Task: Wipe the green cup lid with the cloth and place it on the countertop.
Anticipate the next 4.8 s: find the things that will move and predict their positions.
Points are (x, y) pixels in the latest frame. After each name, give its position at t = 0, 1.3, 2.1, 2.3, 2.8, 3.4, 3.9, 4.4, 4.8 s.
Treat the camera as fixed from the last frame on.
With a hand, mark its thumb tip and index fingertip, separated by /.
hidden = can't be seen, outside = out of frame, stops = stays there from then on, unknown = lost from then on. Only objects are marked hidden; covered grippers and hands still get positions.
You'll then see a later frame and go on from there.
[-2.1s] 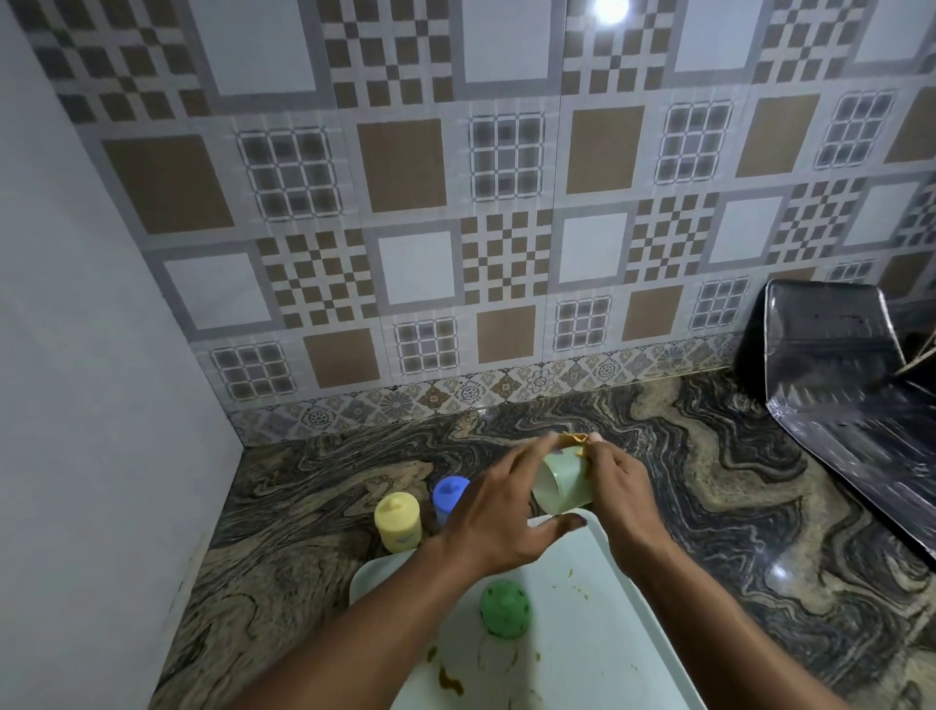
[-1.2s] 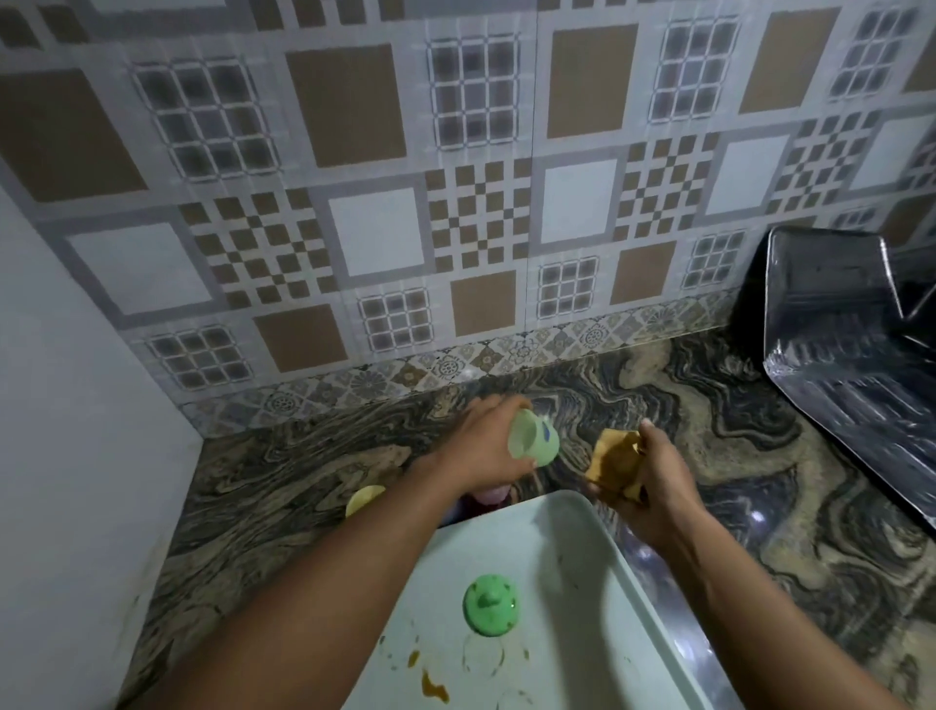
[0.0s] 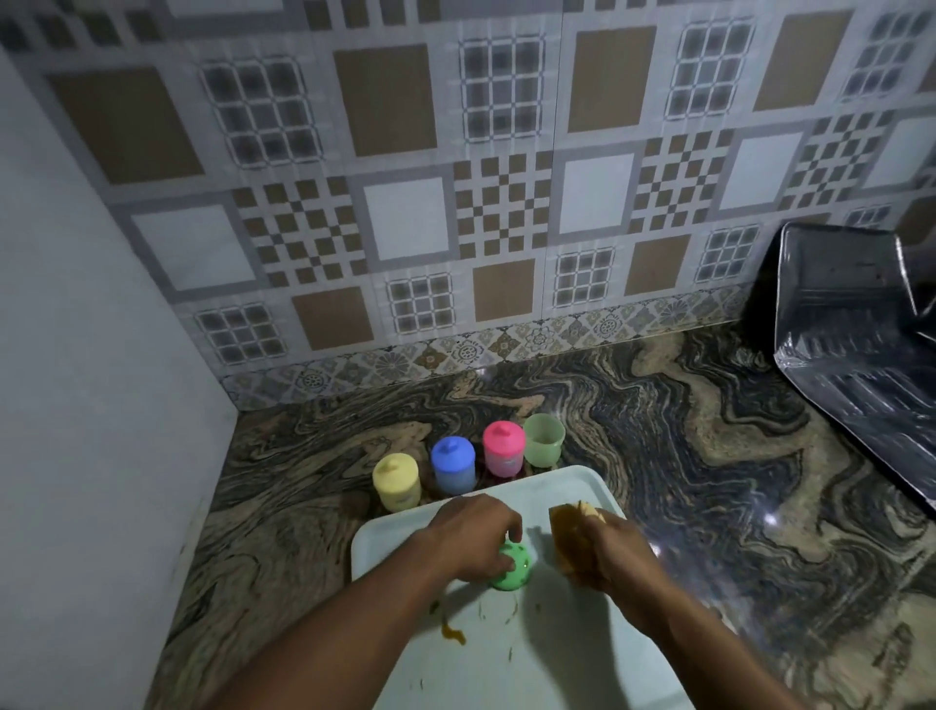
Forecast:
green cup lid: (510, 567) (525, 471) (527, 497) (527, 508) (534, 499) (526, 498) (529, 473) (535, 443) (529, 440)
yellow-orange cloth: (572, 539) (544, 486) (562, 490) (560, 502) (563, 477) (554, 481) (558, 471) (557, 450) (554, 437)
left hand: (511, 558)/(519, 533) (526, 488)/(520, 485) (533, 465)/(524, 480) (526, 470)/(525, 488) (546, 458)/(535, 485) (532, 405)/(522, 472) (514, 392)/(520, 438) (498, 370)/(544, 422) (497, 381)/(535, 428)
right hand: (578, 513)/(558, 529) (550, 477)/(530, 475) (545, 473)/(551, 470) (550, 489)/(547, 481) (543, 462)/(543, 456) (540, 465)/(544, 457) (554, 452)/(558, 452) (558, 432)/(558, 438) (555, 424)/(560, 428)

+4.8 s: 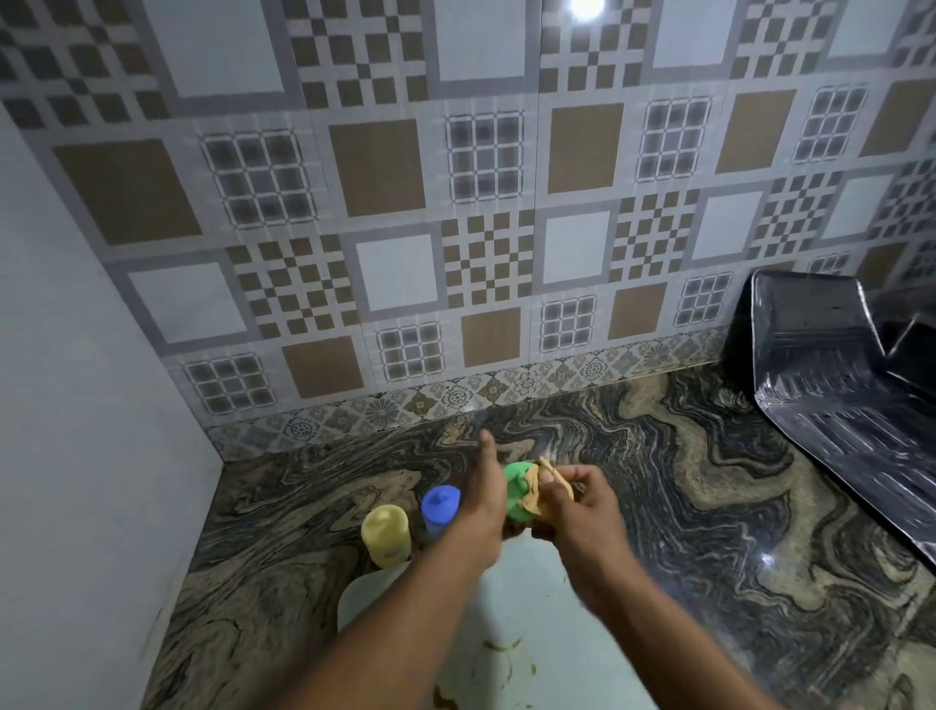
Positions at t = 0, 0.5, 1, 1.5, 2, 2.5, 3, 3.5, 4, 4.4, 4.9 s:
green cup lid: (519, 490) (505, 498) (502, 478) (501, 473) (520, 474) (531, 486) (540, 465) (543, 476) (544, 478) (545, 477) (537, 475)
yellow-orange cloth: (544, 487) (534, 496) (525, 481) (527, 481) (545, 483) (567, 491) (600, 497) (588, 508) (584, 511) (580, 514) (569, 533)
left hand: (486, 431)/(525, 477) (488, 413)/(520, 471) (455, 418)/(484, 454) (458, 435)/(488, 464) (490, 441)/(496, 454) (520, 478)/(519, 469) (537, 456)/(535, 448) (540, 470)/(535, 463) (542, 471)/(537, 462) (544, 473)/(537, 465) (495, 458)/(499, 454)
right hand: (544, 474)/(549, 479) (530, 471)/(534, 476) (522, 469)/(526, 478) (527, 470)/(529, 477) (552, 465)/(550, 469) (581, 473)/(571, 476) (617, 452)/(592, 472) (594, 470)/(578, 486) (596, 475)/(569, 492) (595, 475)/(569, 491) (591, 549)/(566, 530)

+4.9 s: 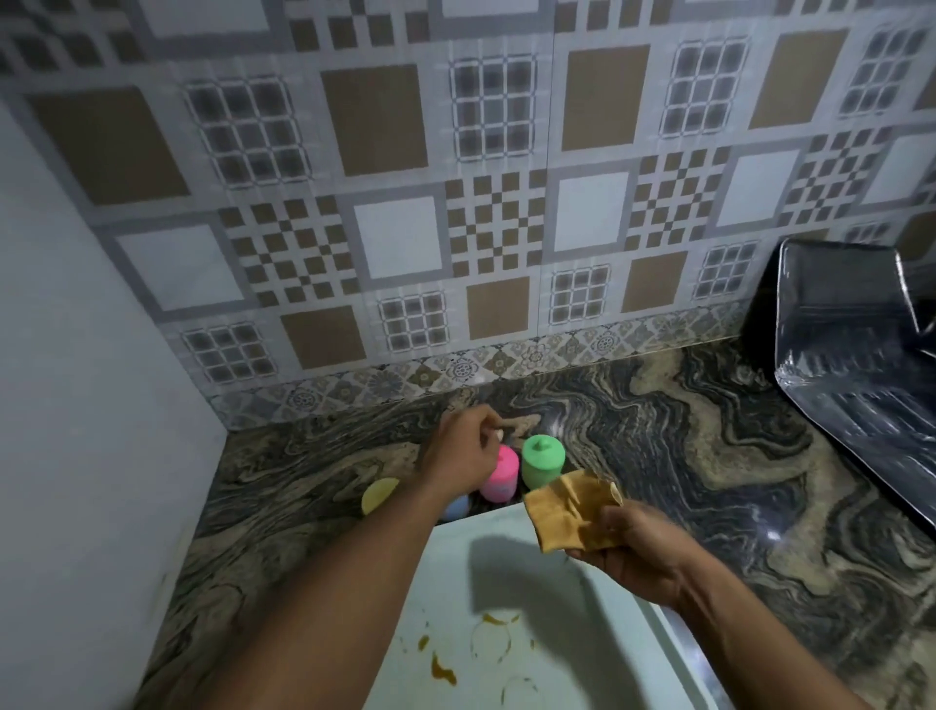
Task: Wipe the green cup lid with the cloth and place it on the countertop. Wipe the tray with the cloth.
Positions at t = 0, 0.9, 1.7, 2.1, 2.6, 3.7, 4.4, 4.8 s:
yellow-orange cloth: (572, 512) (466, 593) (375, 620) (373, 654) outside outside (472, 609) outside
left hand: (498, 434)/(502, 430) (339, 597)/(335, 624) (343, 597)/(335, 614) (346, 595)/(340, 614) (347, 594)/(340, 609) (345, 594)/(340, 615) (427, 618)/(415, 568) (427, 619)/(415, 568)
right hand: (595, 530)/(570, 510) (493, 596)/(459, 591) (393, 662)/(389, 637) (404, 695)/(391, 666) outside outside (502, 651)/(480, 617) outside

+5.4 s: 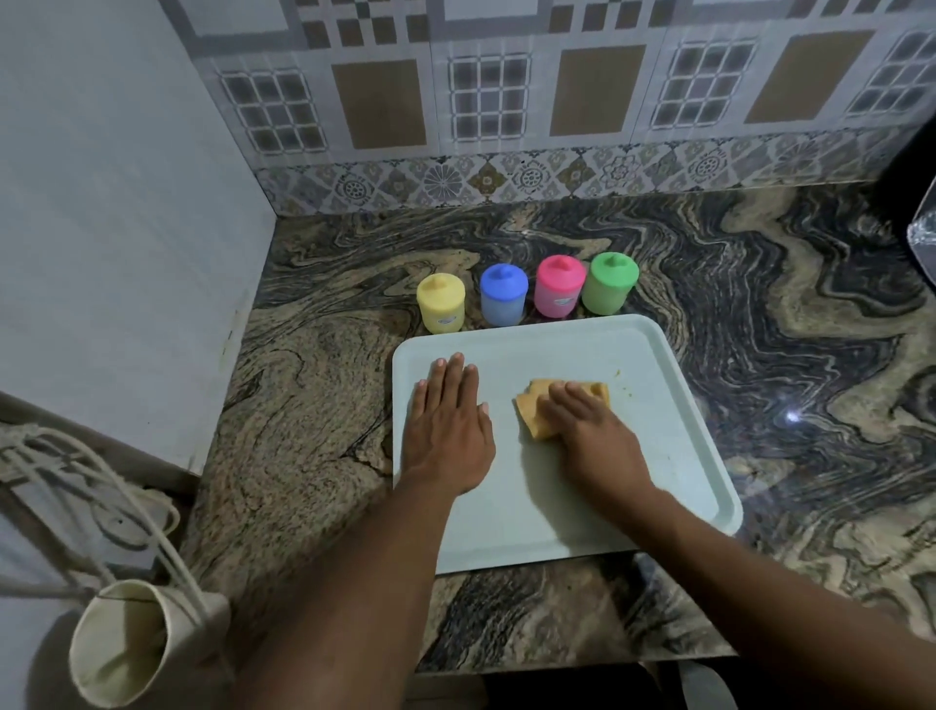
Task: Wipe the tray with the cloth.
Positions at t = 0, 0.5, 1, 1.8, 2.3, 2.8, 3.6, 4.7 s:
yellow-orange cloth: (547, 404) (626, 442) (600, 387) (620, 343) (692, 525) (579, 353) (553, 338) (432, 361)
left hand: (481, 402)/(467, 362) (498, 395)/(482, 354) (559, 406)/(535, 363) (558, 405)/(534, 361) (558, 405)/(532, 362) (545, 402)/(535, 358) (421, 359)/(394, 358) (399, 364)/(401, 374)
right hand: (578, 441)/(552, 409) (669, 448)/(621, 429) (634, 413)/(607, 383) (645, 364)/(626, 349) (747, 587)/(691, 547) (605, 383)/(577, 354) (583, 364)/(553, 336) (442, 393)/(435, 372)

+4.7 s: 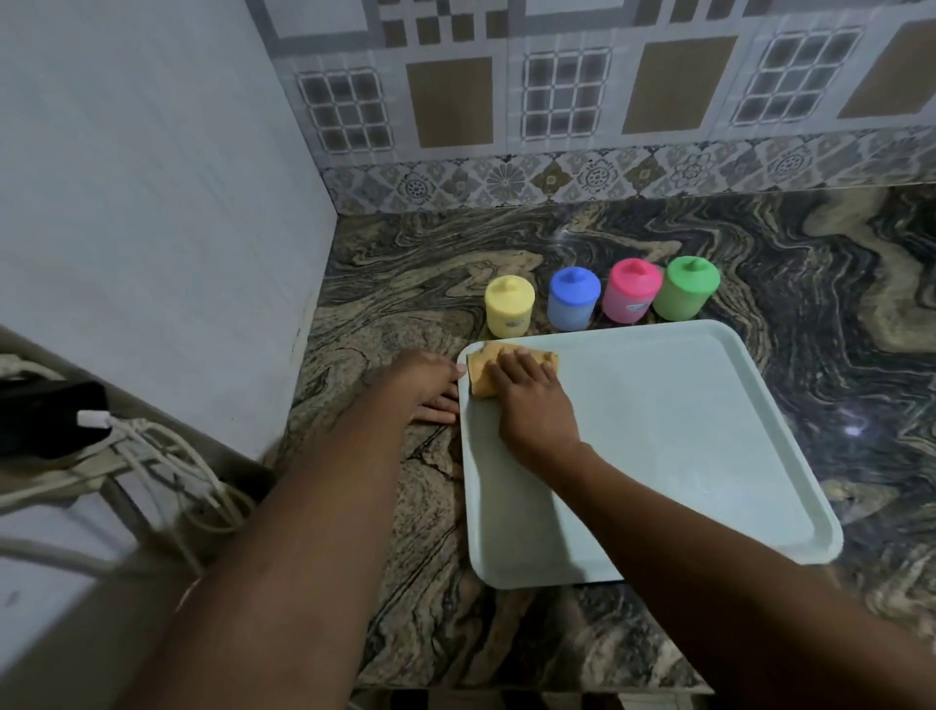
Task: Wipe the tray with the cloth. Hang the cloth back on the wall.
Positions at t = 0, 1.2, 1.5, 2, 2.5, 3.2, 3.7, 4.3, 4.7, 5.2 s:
yellow-orange cloth: (499, 366) (599, 420) (621, 530) (520, 574) (768, 568) (745, 449) (877, 512) (725, 339) (528, 267) (372, 199)
left hand: (464, 368)/(464, 377) (462, 366)/(452, 372) (462, 365)/(450, 372) (549, 427)/(541, 380) (546, 427)/(539, 382) (700, 464)/(667, 407) (710, 435)/(675, 410) (727, 315)/(742, 320) (512, 195)/(511, 211) (324, 90)/(322, 118)
right hand: (512, 399)/(499, 377) (629, 472)/(596, 441) (667, 582)/(618, 544) (550, 634)/(515, 586) (818, 600)/(768, 582) (777, 485)/(746, 454) (921, 512)/(903, 492) (765, 309)/(744, 318) (570, 225)/(554, 248) (390, 136)/(378, 162)

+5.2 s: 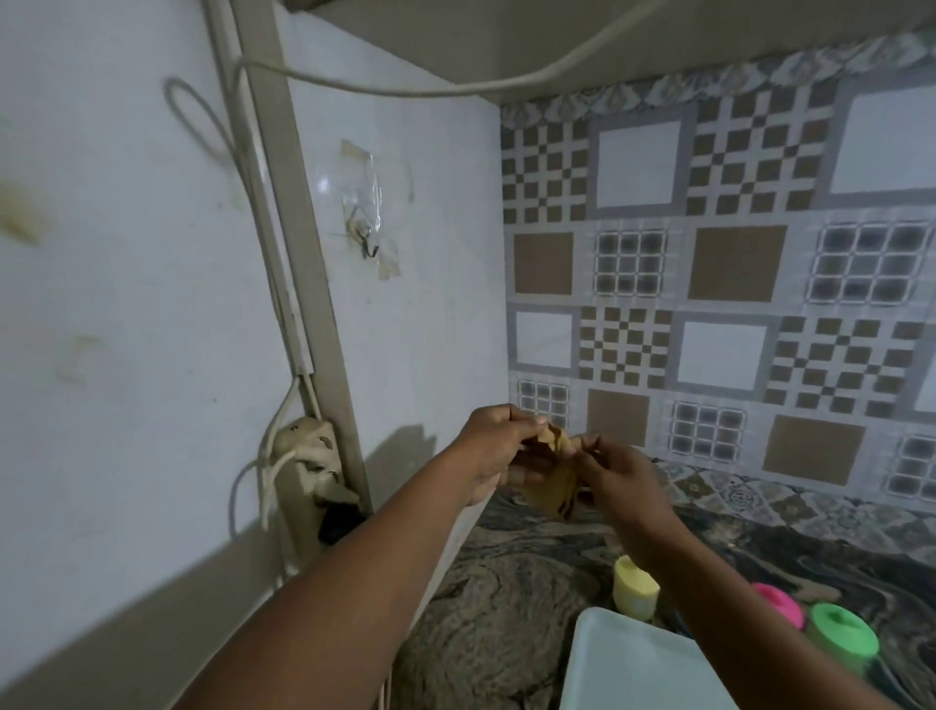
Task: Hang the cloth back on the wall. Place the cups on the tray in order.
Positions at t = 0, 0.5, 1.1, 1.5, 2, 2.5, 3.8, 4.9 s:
yellow-orange cloth: (551, 471) (535, 432) (532, 440) (534, 440) (503, 397) (396, 262) (375, 279) (375, 279)
yellow lidded cup: (635, 587) (635, 587) (635, 587) (635, 587) (635, 587) (635, 587) (635, 587) (646, 566)
blue lidded cup: (697, 596) (697, 596) (697, 596) (697, 596) (697, 596) (697, 596) (697, 596) (691, 578)
left hand: (545, 418)/(540, 430) (512, 373)/(514, 394) (523, 405)/(519, 415) (529, 410)/(534, 405) (440, 348)/(446, 358) (347, 237)/(349, 222) (503, 375)/(494, 361) (651, 590)/(652, 539)
right hand: (571, 446)/(561, 455) (567, 403)/(542, 410) (544, 410)/(526, 427) (545, 386)/(526, 417) (552, 365)/(543, 362) (428, 238)/(409, 244) (532, 348)/(515, 342) (682, 584)/(683, 546)

